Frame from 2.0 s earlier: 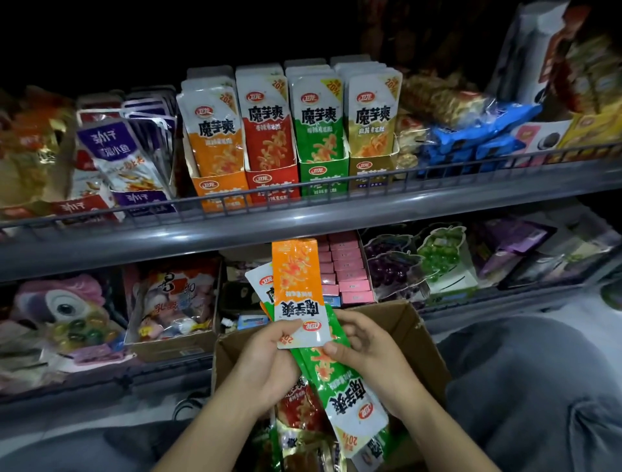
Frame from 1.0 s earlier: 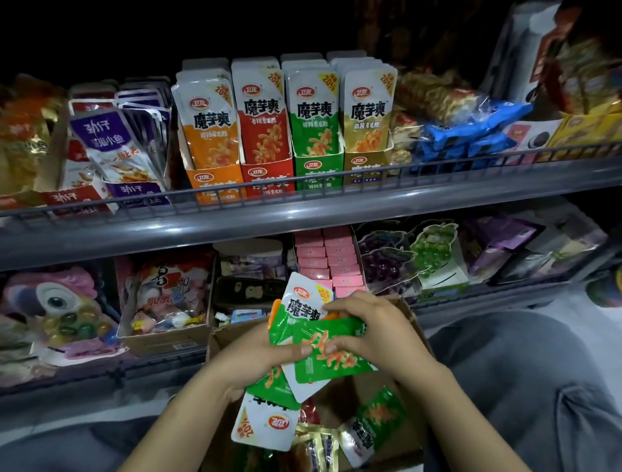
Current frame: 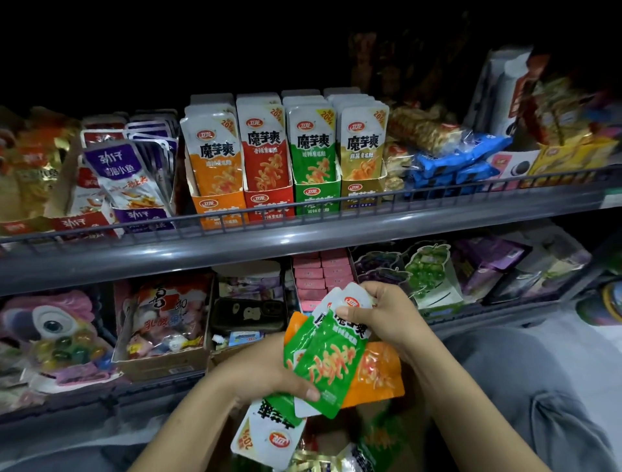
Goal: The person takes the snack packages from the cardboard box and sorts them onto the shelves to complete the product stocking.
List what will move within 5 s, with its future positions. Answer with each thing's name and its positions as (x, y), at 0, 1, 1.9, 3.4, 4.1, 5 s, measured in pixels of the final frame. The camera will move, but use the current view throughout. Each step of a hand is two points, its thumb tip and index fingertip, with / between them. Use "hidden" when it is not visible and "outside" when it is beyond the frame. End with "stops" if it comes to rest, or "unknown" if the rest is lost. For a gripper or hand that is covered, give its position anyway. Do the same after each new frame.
bunch of green snack packets: (328, 350) (353, 212) (311, 152) (318, 152) stops
bunch of orange snack packets: (367, 372) (317, 282) (290, 232) (212, 194) (197, 163) (223, 167)
left hand: (315, 398)/(326, 354) (302, 293)/(304, 272) (268, 224)/(269, 213) (144, 170)/(141, 165) (161, 173)/(153, 173) (211, 200)/(189, 158)
right hand: (334, 312)/(342, 309) (367, 170)/(382, 161) (299, 135)/(299, 112) (247, 128)/(243, 98) (196, 115)/(218, 100) (225, 159)/(213, 105)

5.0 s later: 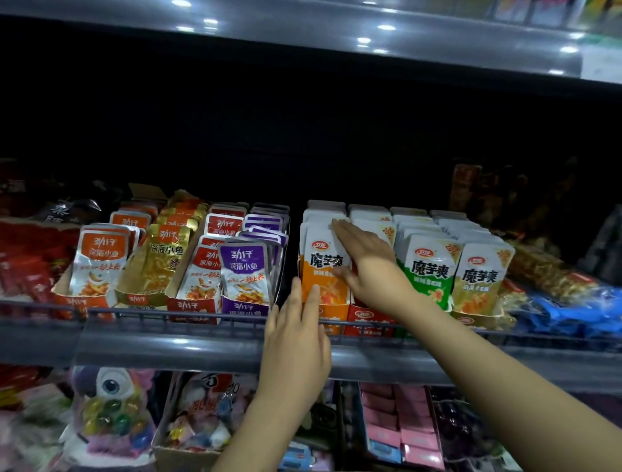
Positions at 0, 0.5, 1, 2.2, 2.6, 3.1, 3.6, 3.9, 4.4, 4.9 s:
bunch of gold snack packets: hidden outside outside outside outside outside outside outside outside (432, 465)
left hand: (322, 313)/(311, 267) outside/(388, 461) outside outside outside outside outside outside (389, 434)/(403, 429) (399, 425)/(393, 408)
right hand: (334, 266)/(334, 217) outside outside outside outside outside outside outside/(435, 464) outside/(412, 465) outside/(441, 456)

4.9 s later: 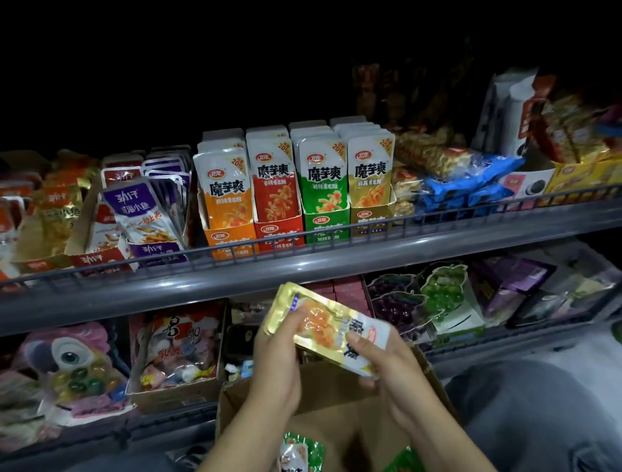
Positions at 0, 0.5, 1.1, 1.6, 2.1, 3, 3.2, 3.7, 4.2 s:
bunch of gold snack packets: (328, 329) (334, 300) (399, 147) (370, 175) stops
bunch of gold snack packets: hidden hidden hidden hidden hidden hidden hidden (303, 432) (319, 405)
green snack packet: hidden hidden hidden hidden hidden outside outside outside (297, 465)
left hand: (307, 309)/(304, 299) (308, 293)/(287, 274) (351, 237)/(341, 198) (356, 235)/(354, 195) (362, 236)/(354, 188) outside/(273, 463) outside/(268, 460) outside/(298, 462) (310, 427)/(308, 418)
right hand: (344, 339)/(350, 326) (348, 303)/(354, 283) (406, 143)/(412, 115) (372, 182)/(354, 131) (367, 193)/(371, 140) (314, 464)/(306, 452) (315, 455)/(310, 462) (338, 445)/(335, 446) (337, 414)/(336, 400)

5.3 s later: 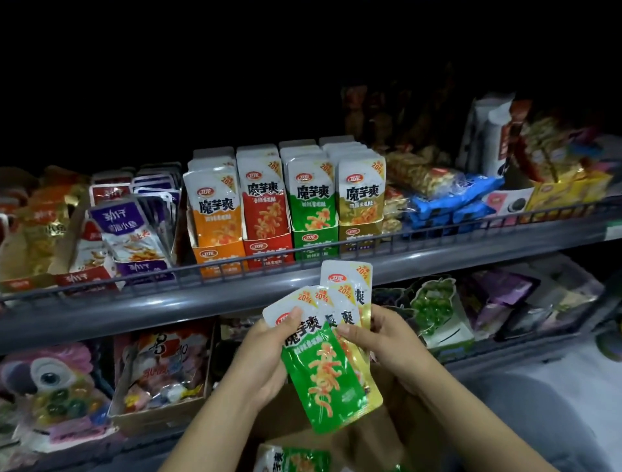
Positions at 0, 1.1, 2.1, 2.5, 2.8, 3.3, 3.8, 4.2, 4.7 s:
bunch of gold snack packets: (350, 321) (353, 342) (368, 327) (377, 286) (397, 179) (363, 171) (366, 178) (370, 184) (362, 191)
green snack packet: (316, 362) (318, 375) (319, 381) (316, 342) (319, 291) (326, 272) stops
left hand: (304, 312)/(316, 306) (328, 326)/(335, 322) (329, 340)/(337, 327) (322, 296)/(339, 293) (328, 243)/(341, 238) (331, 229)/(338, 222) (337, 232)/(340, 216) (341, 237)/(341, 214) (337, 233)/(339, 212)
right hand: (338, 328)/(336, 321) (343, 321)/(341, 308) (362, 308)/(359, 284) (375, 270)/(381, 257) (386, 178)/(404, 147) (354, 176)/(361, 147) (363, 187)/(366, 158) (365, 198)/(365, 185) (355, 181)/(363, 169)

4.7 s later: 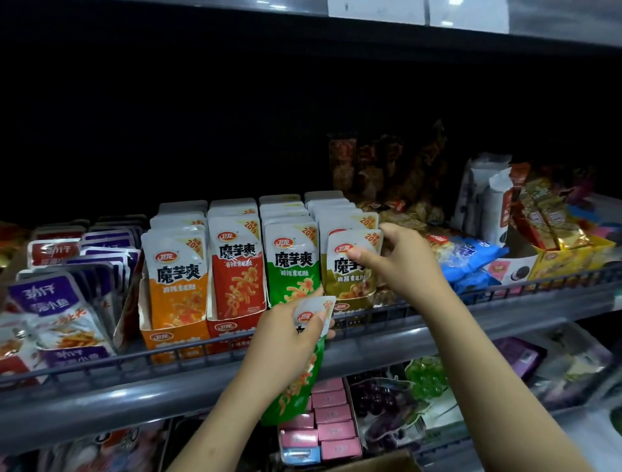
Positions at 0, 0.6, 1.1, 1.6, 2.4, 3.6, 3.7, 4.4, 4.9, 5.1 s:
green snack packet: (303, 362) (301, 356) (299, 352) (292, 353) (270, 358) (292, 262) stops
open cardboard box: (379, 464) (379, 464) (379, 464) (379, 464) (379, 464) (379, 464) (379, 464) (379, 464) outside outside
left hand: (322, 310)/(325, 282) (315, 300)/(300, 246) (310, 297)/(293, 242) (306, 297)/(292, 239) (259, 272)/(286, 290) (285, 337)/(289, 298) (288, 339)/(294, 294) (287, 347)/(290, 296) outside outside
right hand: (344, 249)/(352, 234) (337, 248)/(340, 209) (334, 247)/(345, 236) (338, 243)/(349, 231) (282, 304)/(290, 296) (309, 227)/(294, 219) (306, 235)/(297, 220) (308, 250)/(303, 223) outside outside

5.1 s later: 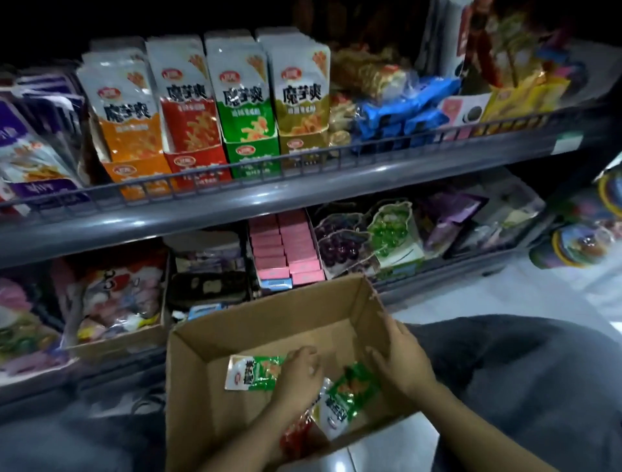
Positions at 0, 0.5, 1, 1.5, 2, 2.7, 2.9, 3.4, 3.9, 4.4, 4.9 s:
green snack packet: (344, 399) (344, 399) (329, 387) (292, 377) (308, 350) (314, 286) (306, 280) (296, 269) (315, 267) (273, 296) (244, 267)
green snack packet: (256, 373) (256, 373) (256, 373) hidden hidden (277, 275) (265, 263) (270, 297) (288, 265) (242, 262) (201, 243)
red snack packet: (303, 426) (309, 407) (294, 399) (257, 387) (271, 381) (263, 311) (230, 286) (217, 276) (197, 238) (168, 269) (115, 251)
open cardboard box: (287, 380) (290, 378) (285, 372) (285, 373) (286, 376) (276, 363) stops
left hand: (319, 363)/(318, 347) (327, 404)/(315, 383) (301, 397)/(306, 380) (274, 381)/(272, 356) (289, 360)/(282, 340) (291, 340)/(288, 294) (274, 321)/(277, 278) (255, 302)/(268, 285) (242, 283)/(229, 236) (263, 283)/(261, 272) (243, 251)/(235, 240)
right hand: (369, 344)/(379, 308) (372, 348)/(389, 301) (371, 348)/(387, 301) (369, 348)/(386, 303) (365, 334)/(385, 300) (312, 299)/(313, 290) (308, 294)/(305, 283) (301, 290)/(292, 278) (321, 281)/(308, 258) (288, 303)/(267, 273) (271, 278)/(277, 252)

